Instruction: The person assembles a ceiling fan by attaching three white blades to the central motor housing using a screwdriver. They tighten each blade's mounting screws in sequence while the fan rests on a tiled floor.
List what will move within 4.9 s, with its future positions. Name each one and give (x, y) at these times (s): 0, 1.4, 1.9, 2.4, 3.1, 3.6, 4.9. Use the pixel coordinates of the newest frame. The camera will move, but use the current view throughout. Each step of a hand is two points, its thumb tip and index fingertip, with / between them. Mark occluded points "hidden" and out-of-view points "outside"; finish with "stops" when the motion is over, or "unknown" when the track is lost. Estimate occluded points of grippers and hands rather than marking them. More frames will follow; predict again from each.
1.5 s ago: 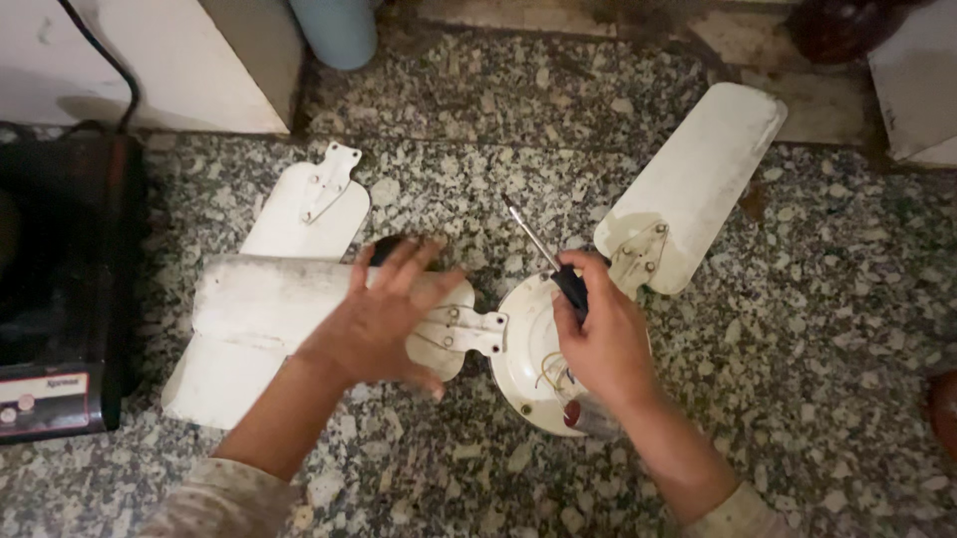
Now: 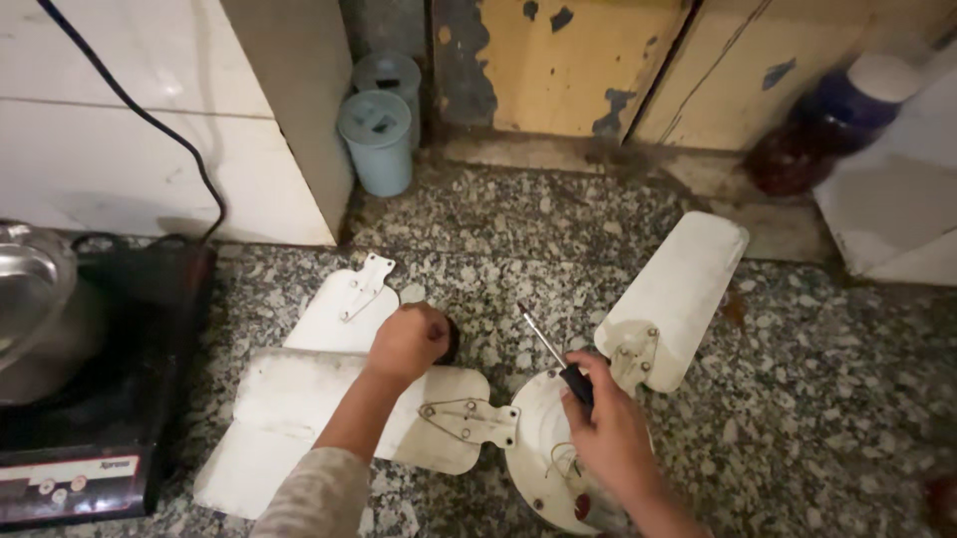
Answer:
black-handled screwdriver: (565, 368) (596, 518) (584, 417) (573, 398) (574, 407) (573, 404) (493, 420)
white fan blade with bracket: (341, 400) (341, 400) (341, 400) (341, 400) (341, 400) (341, 400) (354, 425)
small metal mounting screw: hidden (561, 532) hidden hidden hidden (500, 432) (500, 432)
left hand: (443, 338)/(443, 334) (553, 535)/(563, 525) (492, 447)/(494, 434) (494, 432)/(499, 430) (498, 430)/(501, 426) (479, 443)/(477, 447) (397, 468)/(398, 461)
right hand: (565, 392)/(576, 359) outside/(582, 536) (573, 436)/(575, 431) (558, 412)/(559, 403) (559, 421)/(561, 418) (562, 417)/(565, 416) (500, 439)/(503, 428)

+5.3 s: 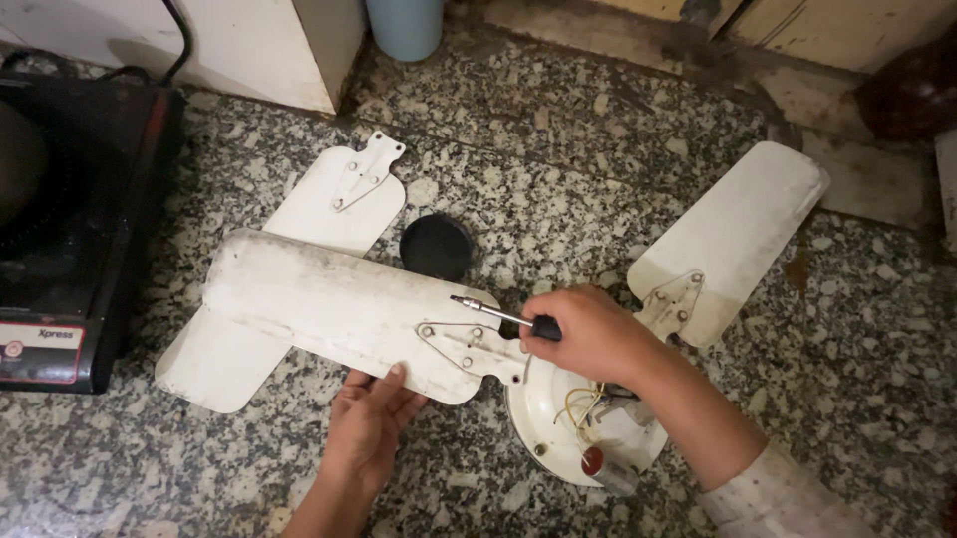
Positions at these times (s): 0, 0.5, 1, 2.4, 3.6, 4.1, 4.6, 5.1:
black-handled screwdriver: (523, 321) (549, 308) (594, 344) (577, 347) (560, 337) (557, 347) (555, 349) (549, 353)
right hand: (524, 343)/(531, 334) (550, 325)/(546, 322) (632, 366)/(596, 339) (660, 356)/(598, 349) (627, 372)/(573, 318) (575, 373)/(581, 329) (606, 390)/(622, 349) (569, 381)/(572, 337)

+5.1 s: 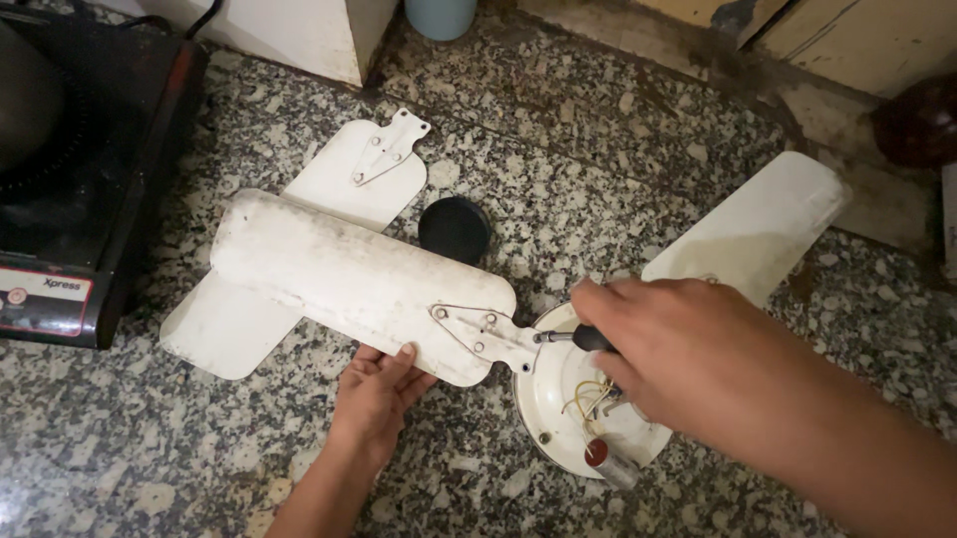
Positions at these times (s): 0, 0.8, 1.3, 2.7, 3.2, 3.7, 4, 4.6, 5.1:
right hand: (594, 366)/(598, 323) (630, 364)/(597, 315) (581, 339)/(611, 313) (589, 340)/(615, 293) (600, 362)/(634, 321) (622, 370)/(646, 332) (640, 356)/(588, 297) (589, 359)/(610, 338) (665, 361)/(619, 325)

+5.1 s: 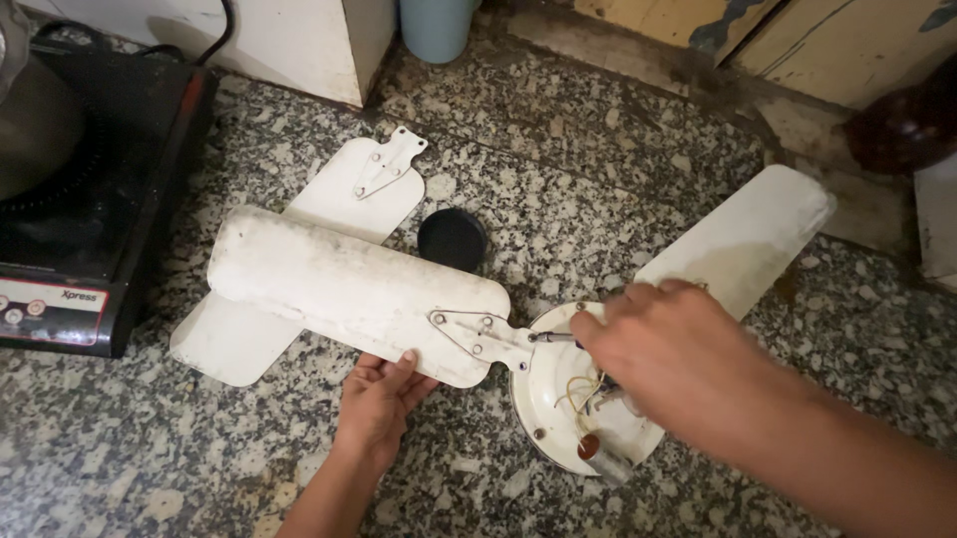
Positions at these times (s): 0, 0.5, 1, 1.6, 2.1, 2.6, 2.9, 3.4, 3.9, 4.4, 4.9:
black-handled screwdriver: (571, 338) (564, 339) (570, 339) (567, 335) (577, 359) (588, 342) (584, 342) (577, 342) (551, 336) (576, 334) (582, 343)
right hand: (654, 357)/(609, 324) (632, 364)/(608, 348) (644, 362)/(608, 336) (640, 363)/(609, 346) (595, 382)/(618, 380) (631, 387)/(589, 335) (643, 380)/(591, 336) (630, 377)/(604, 349) (622, 363)/(592, 348) (587, 358)/(622, 356) (587, 340)/(603, 343)

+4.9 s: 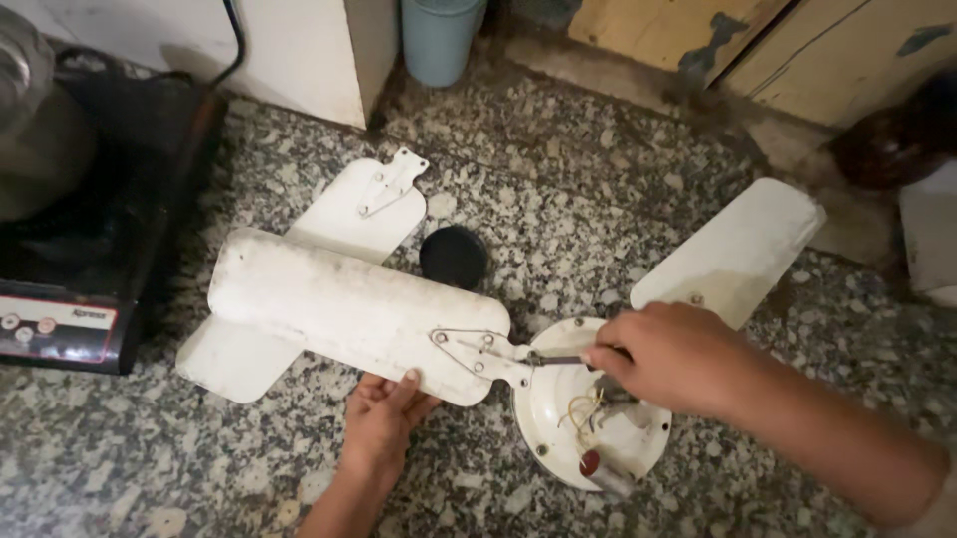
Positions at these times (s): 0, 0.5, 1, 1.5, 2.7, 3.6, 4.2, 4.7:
black-handled screwdriver: (583, 359) (504, 273) (451, 268) (440, 243) (554, 313) (599, 322) stops
white fan blade with bracket: (360, 314) (344, 328) (347, 326) (348, 327) (354, 317) (354, 330) (363, 341) (353, 368)
round white fan motor housing with one blade attached: (591, 400) (591, 400) (591, 400) (591, 400) (591, 400) (600, 398) (605, 399) (610, 397)
left hand: (414, 370)/(414, 363) (402, 382)/(398, 360) (405, 381)/(403, 366) (406, 380)/(405, 368) (407, 377)/(411, 366) (416, 401)/(412, 424) (525, 454)/(522, 337) (530, 454)/(522, 346)
right hand: (588, 356)/(604, 359) (508, 293)/(521, 287) (466, 285)/(448, 266) (441, 265)/(449, 243) (546, 333)/(550, 321) (585, 329)/(603, 333) stops

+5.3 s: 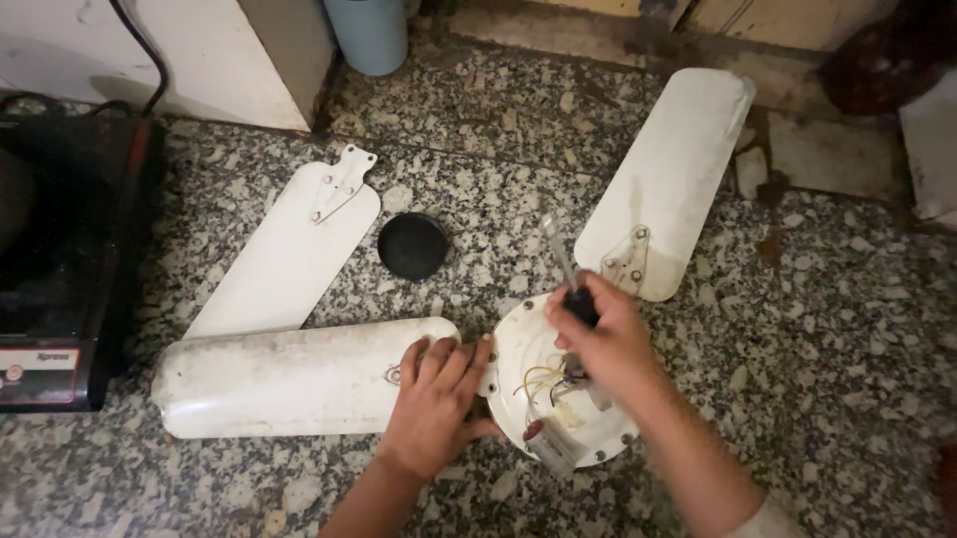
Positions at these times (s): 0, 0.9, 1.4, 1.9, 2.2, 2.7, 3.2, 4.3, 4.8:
white fan blade with bracket: (311, 380) (301, 314) (304, 343) (309, 304) (320, 272) (320, 280) (306, 317) (306, 309) (312, 314)
left hand: (503, 434)/(486, 335) (491, 439)/(477, 319) (503, 439)/(471, 333) (448, 397)/(484, 312) (428, 380)/(487, 318) (486, 383)/(483, 318) (479, 393)/(479, 331) (470, 386)/(482, 333) (464, 383)/(481, 336)
right hand: (549, 310)/(555, 309) (568, 288)/(587, 283) (571, 285)/(592, 286) (574, 285)/(596, 279) (569, 289)/(592, 288) (569, 288)/(589, 283) (571, 290)/(591, 287) (572, 289)/(591, 287) (569, 288)/(591, 278)

